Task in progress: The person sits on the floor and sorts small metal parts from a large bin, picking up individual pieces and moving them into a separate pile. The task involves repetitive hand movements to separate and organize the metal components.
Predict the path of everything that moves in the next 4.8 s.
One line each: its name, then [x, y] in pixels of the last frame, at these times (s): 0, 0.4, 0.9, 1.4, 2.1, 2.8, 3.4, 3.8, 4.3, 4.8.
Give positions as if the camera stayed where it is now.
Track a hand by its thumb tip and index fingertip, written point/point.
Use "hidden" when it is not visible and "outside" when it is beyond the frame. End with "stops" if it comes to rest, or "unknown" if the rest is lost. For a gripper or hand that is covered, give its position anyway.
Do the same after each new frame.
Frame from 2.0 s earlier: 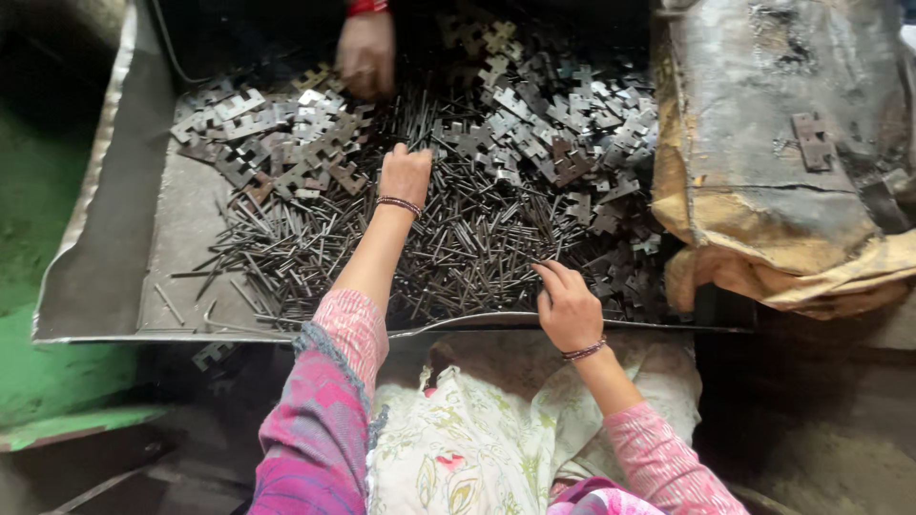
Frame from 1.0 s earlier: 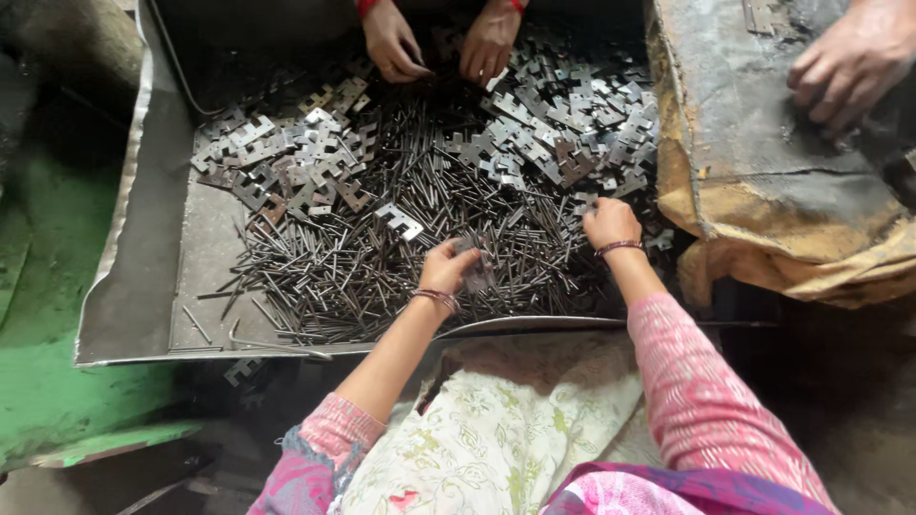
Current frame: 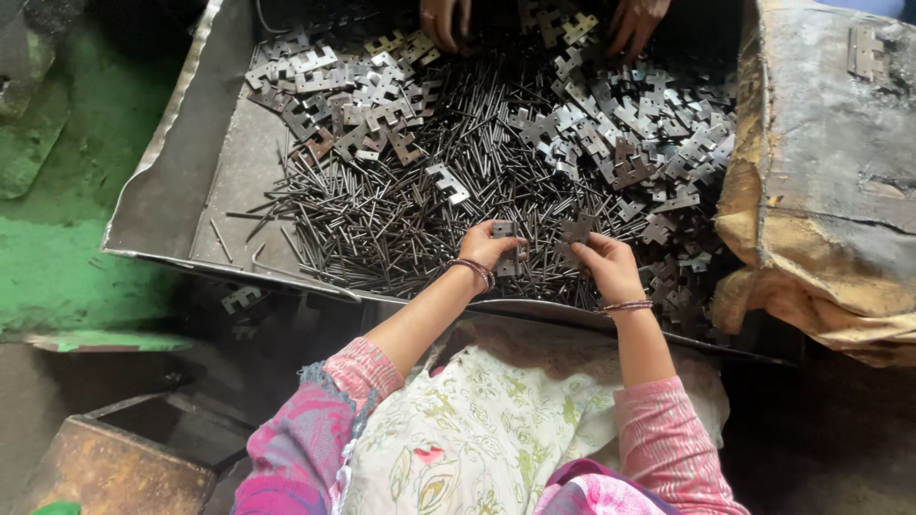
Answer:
notched metal hinge plate: [505, 248] [512, 255] [515, 260] [525, 246] [879, 186] [896, 196] [896, 196] hidden hidden hidden
dark notched metal hinge plate: [575, 235] [549, 221] [538, 237] [529, 250] [890, 186] [910, 197] [910, 197] hidden hidden hidden
shiny notched metal hinge plate: [448, 183] [448, 183] [448, 183] [448, 183] [446, 188] [440, 181] [519, 240] [520, 246] [513, 246] [510, 241]
notched metal hinge plate: hidden hidden hidden hidden hidden hidden hidden hidden [624, 214] [552, 229]
left hand: [516, 239]/[514, 230] [508, 227]/[520, 229] [503, 214]/[524, 230] [527, 234]/[538, 224] [450, 185]/[442, 173] [431, 201]/[429, 167] [518, 256]/[527, 230] [508, 258]/[522, 229] [503, 252]/[517, 229] [501, 241]/[514, 223]
right hand: [575, 245]/[569, 232] [564, 245]/[545, 240] [536, 251]/[512, 238] [528, 265]/[535, 234] [866, 186]/[891, 161] [574, 236]/[583, 231] [533, 236]/[536, 228] [595, 216]/[599, 209] [632, 224]/[628, 215] [567, 225]/[564, 212]

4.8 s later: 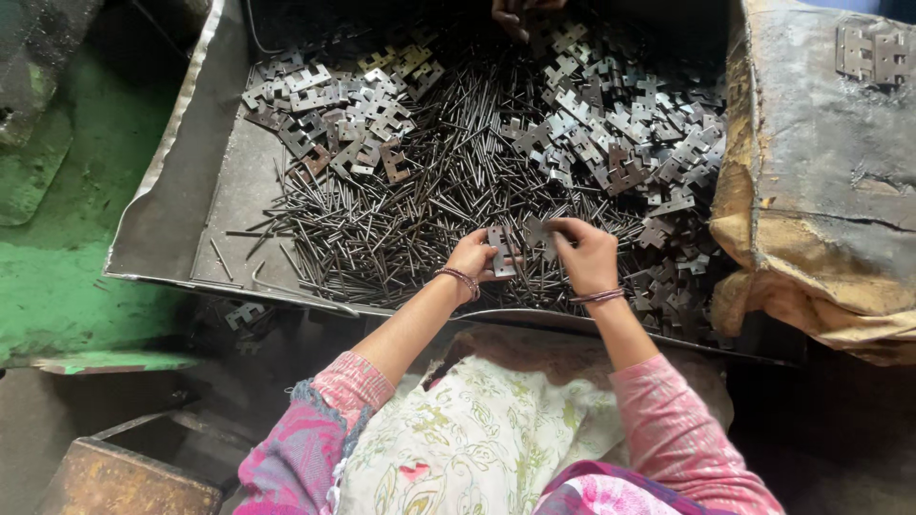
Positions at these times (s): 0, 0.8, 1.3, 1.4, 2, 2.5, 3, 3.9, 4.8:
shiny notched metal hinge plate: [501, 250] [504, 233] [506, 234] [511, 235] [511, 248] [510, 246] [511, 245] [511, 232] [852, 168]
notched metal hinge plate: [541, 237] [510, 239] [512, 239] [516, 239] [524, 246] [518, 245] [519, 245] [513, 235] [866, 169]
left hand: [492, 250]/[505, 232] [500, 242]/[509, 219] [504, 240]/[509, 220] [505, 240]/[510, 220] [496, 225]/[518, 229] [505, 244]/[513, 227] [509, 250]/[507, 228] [510, 241]/[507, 211] [381, 161]/[374, 156]
right hand: [555, 232]/[551, 220] [511, 258]/[517, 228] [524, 247]/[525, 232] [528, 243]/[529, 229] [538, 235]/[530, 218] [543, 249]/[531, 232] [527, 249]/[532, 227] [509, 254]/[524, 222] [847, 184]/[878, 161]

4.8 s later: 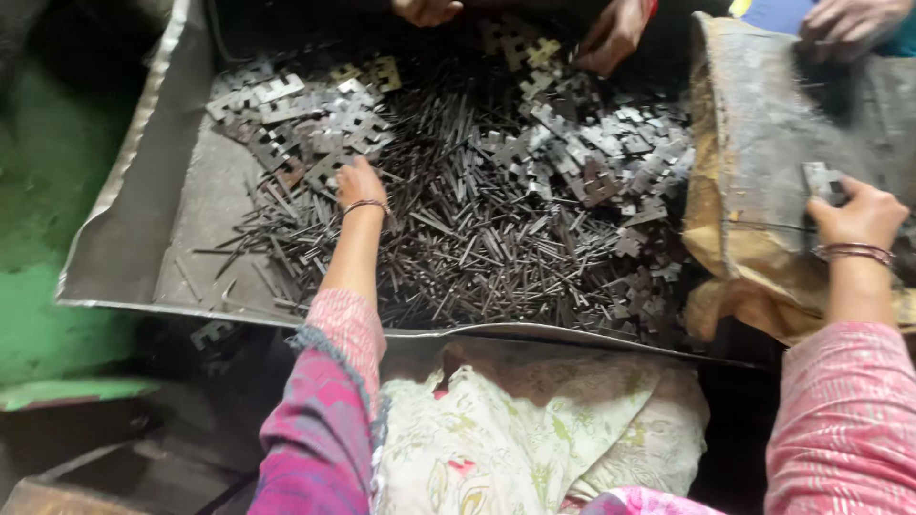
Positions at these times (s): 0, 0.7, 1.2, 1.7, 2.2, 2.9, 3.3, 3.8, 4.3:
notched metal hinge plate: [341, 166] [447, 230] [446, 233] [443, 231] [483, 239] [489, 264] [487, 260] [490, 256] [493, 254]
notched metal hinge plate: hidden hidden hidden hidden [626, 246] [631, 237] [622, 250] [621, 252] [515, 264]
left hand: [367, 168]/[360, 163] [430, 226]/[443, 224] [430, 238]/[435, 234] [424, 234]/[442, 226] [488, 240]/[492, 227] [501, 274]/[498, 254] [501, 274]/[494, 250] [493, 268]/[495, 242] [487, 251]/[502, 240]
right hand: [815, 200]/[842, 180] [632, 246]/[633, 221] [595, 282]/[594, 267] [606, 270]/[605, 256] [633, 257]/[640, 243] [630, 266]/[632, 240] [619, 266]/[634, 245] [615, 264]/[633, 245] [505, 279]/[515, 248]

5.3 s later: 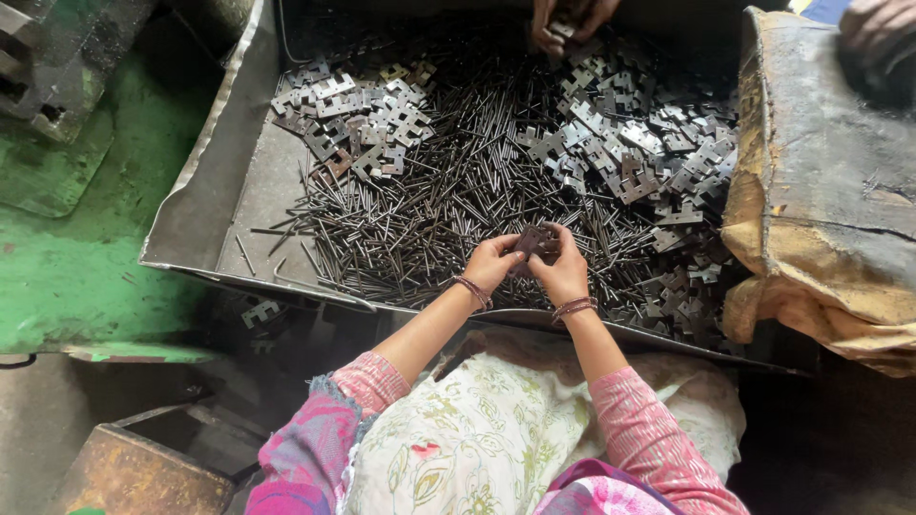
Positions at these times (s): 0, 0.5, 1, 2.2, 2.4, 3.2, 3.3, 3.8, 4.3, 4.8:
notched metal hinge plate: [530, 242] [522, 242] [517, 244] [762, 183] outside [915, 179] [897, 183] hidden hidden hidden
notched metal hinge plate: [542, 242] [530, 243] [524, 246] [770, 184] outside outside outside hidden hidden hidden
shiny notched metal hinge plate: hidden hidden hidden hidden [365, 143] [383, 156] [379, 162] [480, 221] [497, 234] [509, 225]
left hand: [522, 254]/[528, 239] [524, 252]/[523, 236] [519, 249]/[517, 236] [410, 164]/[399, 148] [386, 177]/[382, 147] [384, 177]/[366, 148] [381, 176]/[368, 152] [484, 215]/[481, 202] [502, 244]/[512, 227] [493, 242]/[515, 214]
right hand: [530, 254]/[545, 224] [525, 255]/[541, 221] [526, 260]/[535, 226] [770, 196]/[763, 174] [899, 141]/[903, 120] [906, 191]/[913, 174] outside [599, 260]/[594, 241] [519, 235]/[525, 228] [566, 247]/[566, 242]

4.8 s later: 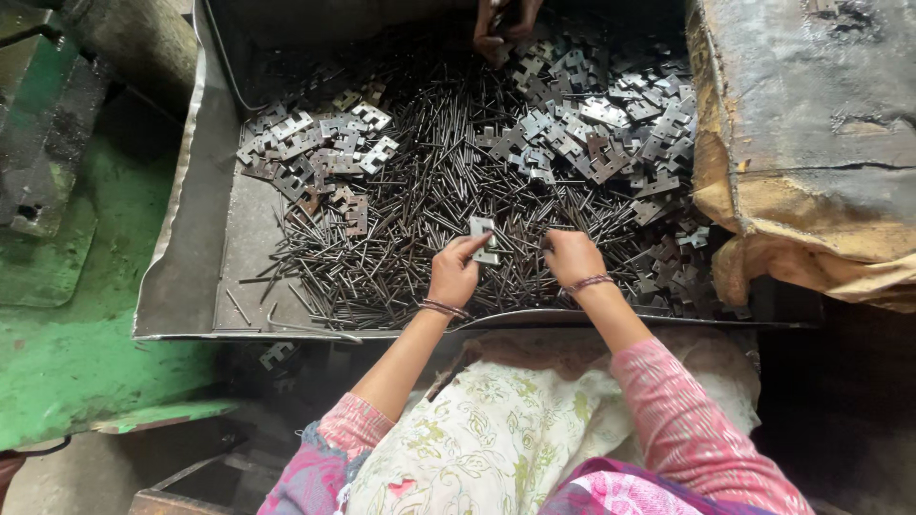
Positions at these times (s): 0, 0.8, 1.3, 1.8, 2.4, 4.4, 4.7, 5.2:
shiny notched metal hinge plate: [484, 240] [478, 245] [484, 250] [483, 252] [479, 242] [829, 87] [865, 93] [865, 93]
notched metal hinge plate: hidden hidden hidden [643, 222] [492, 248] [843, 83] [881, 92] [881, 92]
left hand: [471, 259]/[487, 228] [486, 261]/[479, 236] [483, 258]/[480, 232] [481, 256]/[481, 237] [479, 254]/[487, 235] [360, 206]/[361, 207] [369, 203]/[369, 200] [349, 206]/[351, 207]
right hand: [548, 248]/[548, 243] [495, 264]/[500, 243] [647, 211]/[643, 205] [643, 234]/[652, 227] [481, 258]/[502, 254] [846, 114]/[843, 100] [600, 221]/[590, 201] [532, 270]/[537, 249]

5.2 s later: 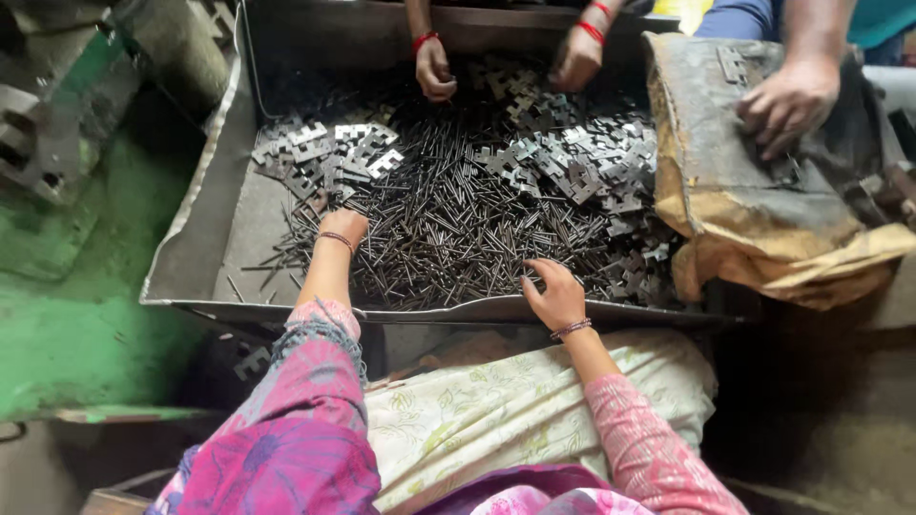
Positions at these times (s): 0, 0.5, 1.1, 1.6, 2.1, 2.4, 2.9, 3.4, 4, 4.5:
notched metal hinge plate: hidden [459, 225] hidden hidden [476, 251] [480, 253] [480, 257] [484, 251] [486, 255] [488, 258]
dark notched metal hinge plate: hidden hidden hidden hidden hidden hidden hidden [582, 269] [544, 253] [494, 250]
left hand: [356, 225]/[357, 227] [458, 207]/[445, 196] [471, 233]/[476, 233] [467, 256]/[476, 254] [483, 251]/[479, 239] [491, 254]/[484, 242] [491, 257]/[486, 248] [488, 253]/[490, 244] [488, 251]/[492, 241] [482, 245]/[492, 246]
right hand: [523, 280]/[528, 264] [526, 305]/[533, 293] [516, 318]/[527, 287] [510, 330]/[523, 296] [567, 292]/[569, 285] [615, 253]/[616, 251] [612, 248]/[616, 245] [576, 273]/[584, 269] [552, 249]/[546, 249] [506, 252]/[496, 249]

